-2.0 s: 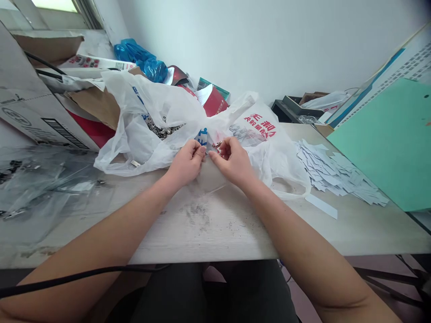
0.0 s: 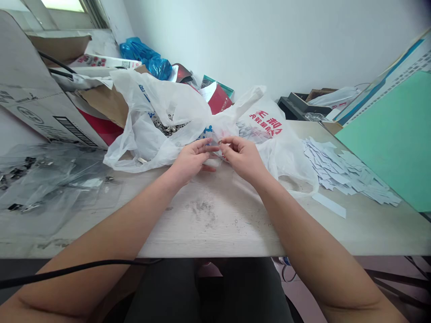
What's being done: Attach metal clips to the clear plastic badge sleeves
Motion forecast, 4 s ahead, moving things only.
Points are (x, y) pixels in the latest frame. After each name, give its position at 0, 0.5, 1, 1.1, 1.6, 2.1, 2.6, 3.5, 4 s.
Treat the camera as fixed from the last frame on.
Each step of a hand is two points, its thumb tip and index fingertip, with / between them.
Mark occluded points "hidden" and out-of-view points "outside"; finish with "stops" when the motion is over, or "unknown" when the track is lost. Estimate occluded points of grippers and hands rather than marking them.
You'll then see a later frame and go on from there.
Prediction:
metal badge clip: hidden hidden hidden hidden hidden (218, 159) (222, 155) (219, 149) (218, 151)
left hand: (215, 153)/(214, 141) (219, 157)/(222, 143) (212, 160)/(218, 137) (211, 159)/(218, 136) (222, 155)/(225, 142) (222, 149)/(221, 147) (222, 145)/(218, 149) (216, 151)/(224, 150) (214, 151)/(223, 153)
right hand: (220, 146)/(219, 147) (218, 155)/(221, 162) (213, 154)/(220, 160) (210, 151)/(220, 159) (212, 144)/(222, 156) (210, 145)/(219, 157) (218, 137)/(226, 146) (216, 144)/(228, 145) (215, 144)/(227, 145)

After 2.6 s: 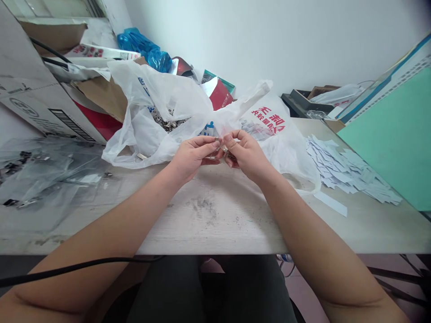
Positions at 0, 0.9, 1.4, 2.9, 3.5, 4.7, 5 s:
clear plastic badge sleeve: (215, 148) (215, 145) (214, 146) (182, 137) (40, 157) hidden hidden
metal badge clip: (225, 151) (222, 145) (220, 147) (193, 125) (32, 134) (16, 135) (16, 135)
clear plastic badge sleeve: hidden hidden hidden hidden hidden (270, 113) (254, 119)
left hand: (224, 141)/(220, 146) (217, 147)/(226, 146) (216, 147)/(225, 149) (196, 136)/(195, 139) (39, 140)/(34, 144) (162, 108)/(160, 109) (162, 101)/(160, 102)
right hand: (221, 132)/(228, 142) (219, 140)/(230, 141) (217, 140)/(229, 142) (247, 133)/(250, 129) (245, 137)/(248, 125) (290, 110)/(275, 101) (277, 113)/(263, 111)

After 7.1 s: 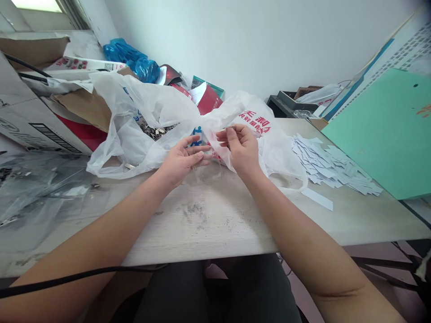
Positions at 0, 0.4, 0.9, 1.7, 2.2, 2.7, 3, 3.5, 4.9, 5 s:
clear plastic badge sleeve: (209, 153) (202, 161) (208, 144) (204, 153) (207, 153) (208, 152) (208, 152) (207, 154) stops
left hand: (206, 154)/(200, 139) (206, 142)/(200, 147) (201, 151)/(199, 147) (201, 157)/(207, 158) (203, 160)/(210, 145) (201, 161)/(210, 143) (205, 162)/(213, 145) stops
right hand: (226, 126)/(224, 133) (208, 147)/(207, 150) (217, 131)/(219, 135) (201, 154)/(216, 149) (209, 157)/(219, 149) (209, 157)/(218, 148) (203, 151)/(217, 147) (203, 142)/(218, 145) (205, 152)/(217, 147) (205, 153)/(217, 147)

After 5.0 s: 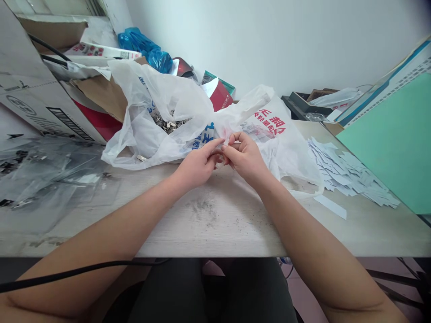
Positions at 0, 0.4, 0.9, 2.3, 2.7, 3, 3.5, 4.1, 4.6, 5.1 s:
metal badge clip: hidden hidden hidden hidden hidden hidden (227, 152) (225, 148) (223, 145) (221, 145)
left hand: (218, 160)/(226, 143) (222, 156)/(224, 142) (223, 160)/(228, 143) (225, 150)/(222, 147) (226, 150)/(217, 151) (224, 143)/(217, 150) (215, 146)/(207, 143) (217, 151)/(215, 150) (216, 149)/(218, 151) (214, 149)/(216, 153)
right hand: (219, 149)/(231, 144) (222, 148)/(234, 142) (220, 147)/(235, 145) (222, 138)/(231, 143) (218, 141)/(226, 145) (218, 139)/(227, 145) (218, 137)/(233, 141) (214, 140)/(221, 150) (221, 132)/(232, 142) (222, 134)/(232, 142)

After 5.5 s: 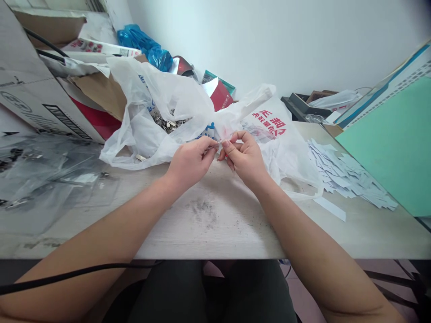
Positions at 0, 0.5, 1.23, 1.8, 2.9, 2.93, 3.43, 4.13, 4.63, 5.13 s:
clear plastic badge sleeve: (218, 148) (218, 148) (218, 149) (218, 150) (215, 146) (216, 146) (216, 146) (216, 147) (155, 133) hidden
metal badge clip: (221, 144) (221, 145) (220, 146) (223, 145) (220, 145) (220, 145) (219, 145) (225, 143) (162, 124) hidden
left hand: (216, 150)/(217, 154) (214, 151)/(216, 150) (215, 150)/(217, 160) (227, 142)/(222, 154) (209, 148)/(221, 149) (208, 148)/(221, 149) (213, 147)/(223, 153) (220, 159)/(228, 144) (176, 131)/(171, 130) (102, 112)/(103, 109)
right hand: (221, 136)/(233, 142) (220, 137)/(234, 142) (221, 138)/(235, 143) (224, 136)/(235, 143) (214, 148)/(228, 144) (214, 148)/(228, 144) (219, 140)/(229, 143) (224, 138)/(232, 140) (248, 127)/(249, 127) (247, 139)/(252, 129)

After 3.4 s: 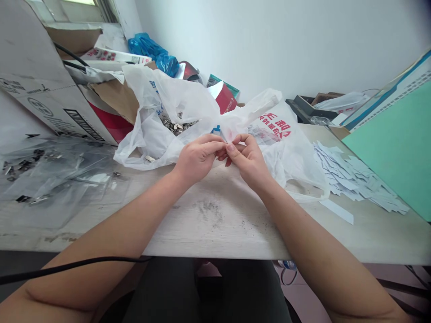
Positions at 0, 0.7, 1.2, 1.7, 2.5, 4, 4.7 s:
clear plastic badge sleeve: (222, 148) (223, 149) (166, 135) hidden hidden hidden hidden
metal badge clip: (226, 146) (231, 144) (172, 126) hidden hidden hidden hidden
clear plastic badge sleeve: hidden hidden hidden hidden (289, 122) (218, 169) (216, 157)
metal badge clip: hidden hidden hidden hidden (173, 114) (224, 146) (227, 155)
left hand: (219, 148)/(229, 155) (226, 160)/(235, 146) (186, 133)/(181, 132) (119, 116)/(118, 113) (173, 99)/(174, 112) (228, 162)/(232, 138) (222, 136)/(217, 146)
right hand: (227, 142)/(235, 145) (231, 140)/(238, 141) (254, 129)/(255, 129) (252, 141)/(257, 131) (274, 129)/(293, 105) (221, 149)/(217, 150) (229, 142)/(228, 144)

